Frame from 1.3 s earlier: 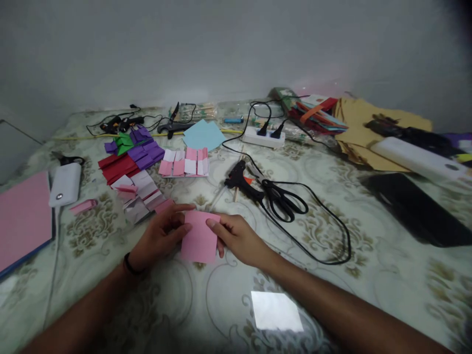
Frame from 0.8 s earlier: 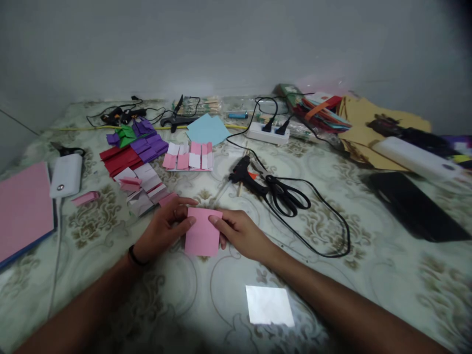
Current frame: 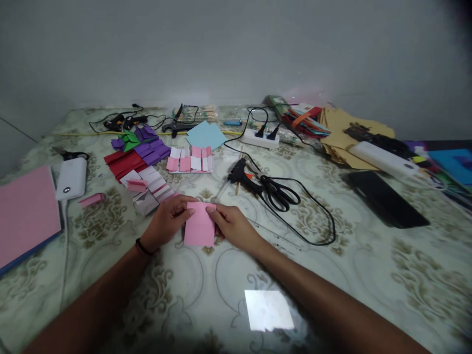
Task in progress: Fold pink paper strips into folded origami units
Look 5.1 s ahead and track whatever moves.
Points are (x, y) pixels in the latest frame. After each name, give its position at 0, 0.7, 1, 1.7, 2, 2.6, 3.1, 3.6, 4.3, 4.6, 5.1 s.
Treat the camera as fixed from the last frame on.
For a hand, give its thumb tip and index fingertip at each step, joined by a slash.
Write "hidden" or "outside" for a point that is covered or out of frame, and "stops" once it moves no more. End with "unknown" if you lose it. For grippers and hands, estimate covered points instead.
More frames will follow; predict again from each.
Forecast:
pink paper sheet with creases: (201, 224) (186, 232) (185, 228) (179, 234) (181, 224) (185, 209) (182, 211) (175, 217) (180, 208) (176, 203) (177, 219)
left hand: (194, 210)/(197, 203) (181, 216)/(182, 214) (177, 211)/(172, 221) (174, 210)/(171, 221) (168, 202)/(162, 215) (174, 221)/(182, 199) (181, 221)/(181, 222) (182, 223)/(185, 204) (174, 210)/(172, 219) (171, 206)/(171, 210) (170, 211)/(179, 207)
right hand: (206, 207)/(212, 224) (192, 206)/(201, 224) (192, 209)/(198, 223) (189, 224)/(198, 233) (203, 216)/(210, 222) (197, 203)/(197, 197) (195, 204)/(191, 202) (183, 241)/(180, 209) (196, 203)/(192, 216) (192, 216)/(198, 182) (185, 236)/(179, 224)

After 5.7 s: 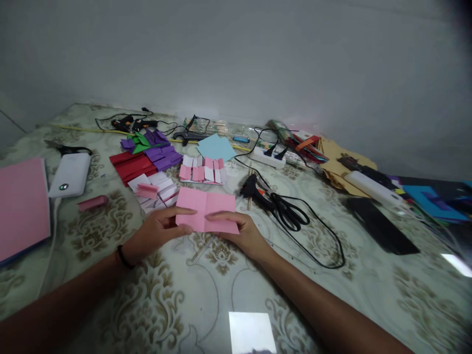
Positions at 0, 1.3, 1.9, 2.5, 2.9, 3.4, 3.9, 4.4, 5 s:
left hand: (192, 229)/(194, 213) (191, 231)/(194, 219) (190, 227)/(194, 224) (190, 222)/(191, 223) (189, 221)/(187, 228) (191, 220)/(177, 227) (191, 219)/(178, 227) (191, 218)/(178, 224) (189, 217)/(183, 213)
right hand: (211, 233)/(206, 217) (212, 237)/(207, 224) (210, 238)/(203, 224) (215, 222)/(212, 236) (214, 219)/(214, 236) (215, 217)/(216, 235) (217, 216)/(218, 234) (218, 215)/(228, 225) (219, 211)/(233, 223)

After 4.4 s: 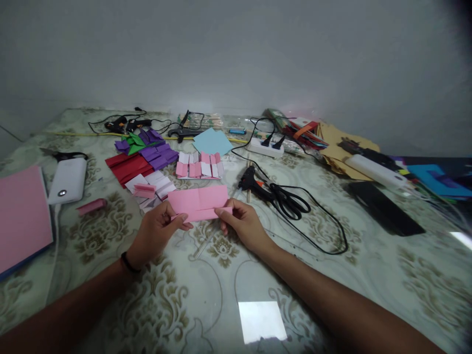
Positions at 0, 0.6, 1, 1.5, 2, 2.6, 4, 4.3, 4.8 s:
pink paper sheet with creases: (199, 204) (201, 203) (201, 203) (206, 207) (207, 208) (203, 207) (200, 274) (199, 276) (202, 278)
left hand: (189, 215)/(176, 221) (187, 214)/(182, 210) (186, 216)/(190, 216) (188, 222)/(196, 220) (194, 228)/(200, 229) (191, 227)/(195, 223) (200, 238)/(197, 242) (200, 238)/(192, 245) (200, 239)/(182, 248)
right hand: (216, 210)/(227, 219) (217, 207)/(232, 217) (221, 203)/(233, 206) (209, 223)/(211, 233) (210, 217)/(210, 233) (223, 204)/(217, 226) (202, 240)/(215, 255) (200, 239)/(216, 252) (201, 237)/(217, 251)

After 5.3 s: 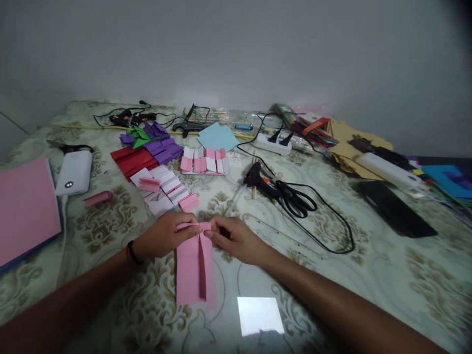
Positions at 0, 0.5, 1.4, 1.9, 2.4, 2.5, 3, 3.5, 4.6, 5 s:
pink paper sheet with creases: (195, 265) (195, 264) (192, 267) (191, 266) (192, 266) (190, 265) (190, 265) (193, 260) (207, 248) (199, 235)
left hand: (201, 227)/(193, 236) (201, 227)/(194, 236) (201, 227)/(196, 236) (201, 225)/(196, 234) (201, 225)/(200, 231) (201, 225)/(201, 230) (202, 225)/(201, 230) (199, 221)/(198, 228) (199, 225)/(180, 231) (195, 214)/(178, 222)
right hand: (205, 232)/(210, 236) (208, 226)/(202, 224) (206, 228)/(203, 227) (205, 229)/(203, 226) (205, 227)/(211, 237) (205, 228)/(211, 238) (205, 229)/(212, 237) (204, 232)/(215, 241) (207, 228)/(219, 241) (208, 227)/(222, 240)

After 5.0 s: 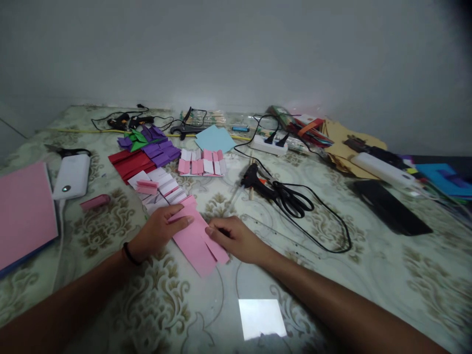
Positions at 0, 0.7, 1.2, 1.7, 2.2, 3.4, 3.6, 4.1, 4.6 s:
pink paper sheet with creases: (197, 237) (197, 236) (199, 236) (196, 236) (201, 256) (195, 265) (195, 267) (195, 265) (194, 276)
left hand: (193, 216)/(176, 225) (190, 213)/(187, 218) (188, 210)/(185, 217) (186, 208)/(183, 214) (195, 226)/(177, 231) (199, 229)/(192, 238) (198, 229)/(191, 238) (199, 230)/(192, 239) (202, 234)/(195, 244)
right hand: (205, 229)/(220, 242) (206, 228)/(225, 241) (215, 236)/(232, 247) (223, 241)/(230, 250) (208, 233)/(221, 247) (203, 237)/(219, 248) (202, 238)/(218, 248) (203, 240)/(221, 246) (204, 237)/(220, 250)

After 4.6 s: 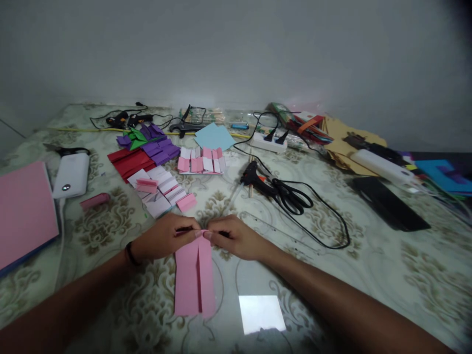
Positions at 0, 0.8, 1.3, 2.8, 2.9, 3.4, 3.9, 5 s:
pink paper sheet with creases: (194, 272) (195, 263) (194, 248) (189, 235) (189, 233) (181, 219) (186, 225) (189, 245)
left hand: (201, 232)/(194, 241) (196, 224)/(193, 233) (193, 218)/(184, 227) (196, 227)/(196, 228) (195, 223)/(194, 225) (188, 210)/(186, 209) (192, 218)/(191, 218) (196, 236)/(197, 234)

